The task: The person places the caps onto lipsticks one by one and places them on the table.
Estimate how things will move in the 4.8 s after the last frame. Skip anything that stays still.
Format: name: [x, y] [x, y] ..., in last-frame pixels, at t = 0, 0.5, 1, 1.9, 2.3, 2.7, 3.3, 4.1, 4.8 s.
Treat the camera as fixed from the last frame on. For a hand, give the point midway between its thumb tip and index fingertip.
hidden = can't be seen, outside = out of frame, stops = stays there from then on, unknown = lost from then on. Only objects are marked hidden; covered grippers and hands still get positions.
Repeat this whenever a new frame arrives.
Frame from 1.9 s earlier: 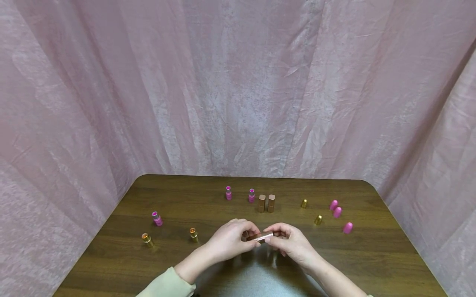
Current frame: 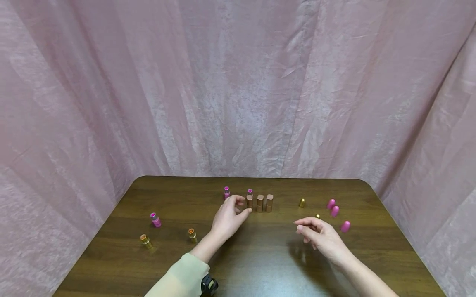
pink lipstick cap: [345, 226] [345, 226] [345, 226] [342, 223] [334, 218] [313, 223] [299, 227] stops
left hand: [246, 205] [253, 229] [268, 254] [275, 263] [265, 251] [251, 240] [185, 195] [152, 221] [156, 222]
right hand: [294, 225] [324, 214] [346, 215] [337, 224] [329, 217] [308, 220] [294, 225] [295, 228] [296, 229]

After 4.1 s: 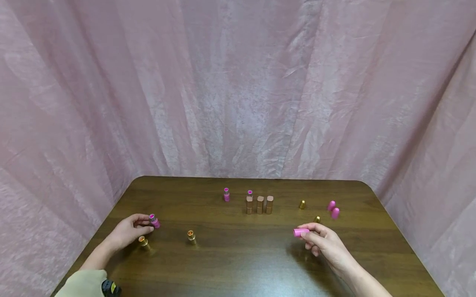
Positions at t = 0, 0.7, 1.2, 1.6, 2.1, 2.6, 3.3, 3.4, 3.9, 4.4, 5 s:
pink lipstick cap: [301, 233] [302, 232] [303, 233] [302, 233] [303, 232] [301, 231] [295, 235] [294, 235] [282, 237] [273, 239] [270, 240]
pink lipstick tube: [154, 221] [154, 221] [143, 207] [157, 195] [192, 199] [222, 215] [244, 236] [245, 237] [251, 237] [254, 239] [254, 239]
left hand: [150, 223] [154, 224] [145, 211] [158, 200] [191, 205] [219, 219] [240, 237] [242, 237] [247, 238] [251, 240] [254, 240]
right hand: [296, 230] [297, 230] [297, 231] [296, 230] [298, 230] [297, 229] [290, 232] [289, 232] [277, 235] [268, 239] [265, 240]

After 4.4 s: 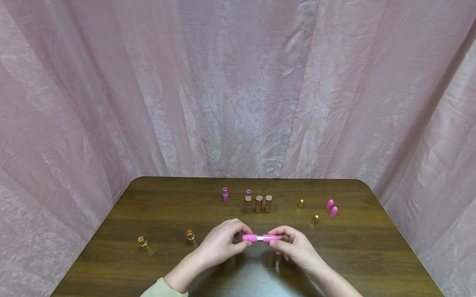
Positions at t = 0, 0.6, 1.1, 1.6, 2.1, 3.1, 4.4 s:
pink lipstick cap: [271, 238] [268, 239] [268, 240] [268, 240] [268, 241] [267, 228] [272, 214]
pink lipstick tube: [252, 238] [253, 239] [253, 239] [254, 239] [254, 241] [265, 236] [271, 222]
left hand: [250, 239] [252, 239] [253, 240] [254, 240] [254, 241] [264, 233] [269, 220]
right hand: [266, 238] [263, 239] [263, 239] [263, 240] [262, 240] [284, 228] [295, 233]

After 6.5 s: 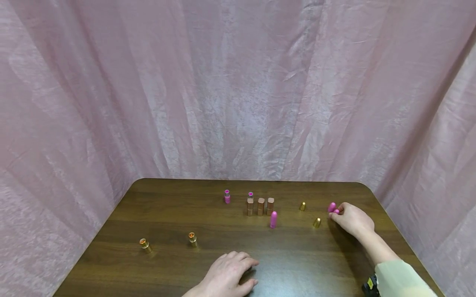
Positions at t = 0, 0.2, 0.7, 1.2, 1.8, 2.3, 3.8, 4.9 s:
pink lipstick cap: [336, 212] [336, 211] [340, 210] [315, 220] [291, 236] stops
pink lipstick tube: [227, 196] [227, 196] [227, 196] [227, 196] [227, 196] [227, 196] [236, 198] [241, 249]
left hand: [255, 270] [255, 271] [255, 270] [250, 257] [217, 199] [218, 193] [233, 202] [240, 252]
right hand: [331, 213] [330, 214] [335, 211] [307, 219] [284, 235] stops

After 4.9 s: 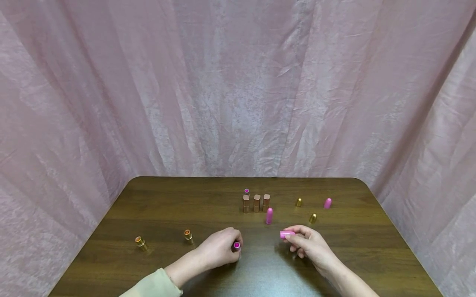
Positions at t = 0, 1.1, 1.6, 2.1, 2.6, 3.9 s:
pink lipstick cap: [288, 234] [289, 236] [287, 236] [284, 237] [277, 239] [267, 241]
pink lipstick tube: [237, 246] [236, 246] [241, 243] [244, 241] [249, 239] [252, 240]
left hand: [235, 250] [234, 249] [239, 245] [241, 242] [245, 239] [251, 241]
right hand: [282, 233] [283, 234] [281, 234] [278, 234] [272, 237] [262, 239]

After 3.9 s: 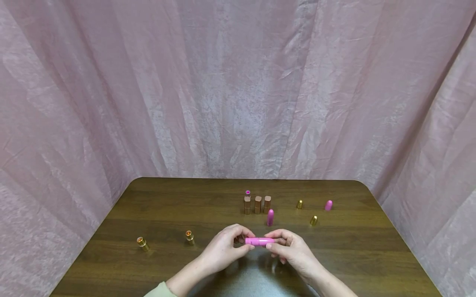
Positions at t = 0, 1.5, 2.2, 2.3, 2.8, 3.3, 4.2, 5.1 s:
pink lipstick cap: [268, 242] [265, 242] [258, 221] [257, 217] [260, 217] stops
pink lipstick tube: [253, 241] [254, 245] [256, 227] [256, 224] stops
left hand: [252, 242] [253, 246] [255, 228] [254, 225] [257, 222] [256, 220] [249, 246] [257, 269]
right hand: [263, 240] [261, 241] [275, 232] [278, 233] [286, 239] [286, 239] [333, 206] [324, 203]

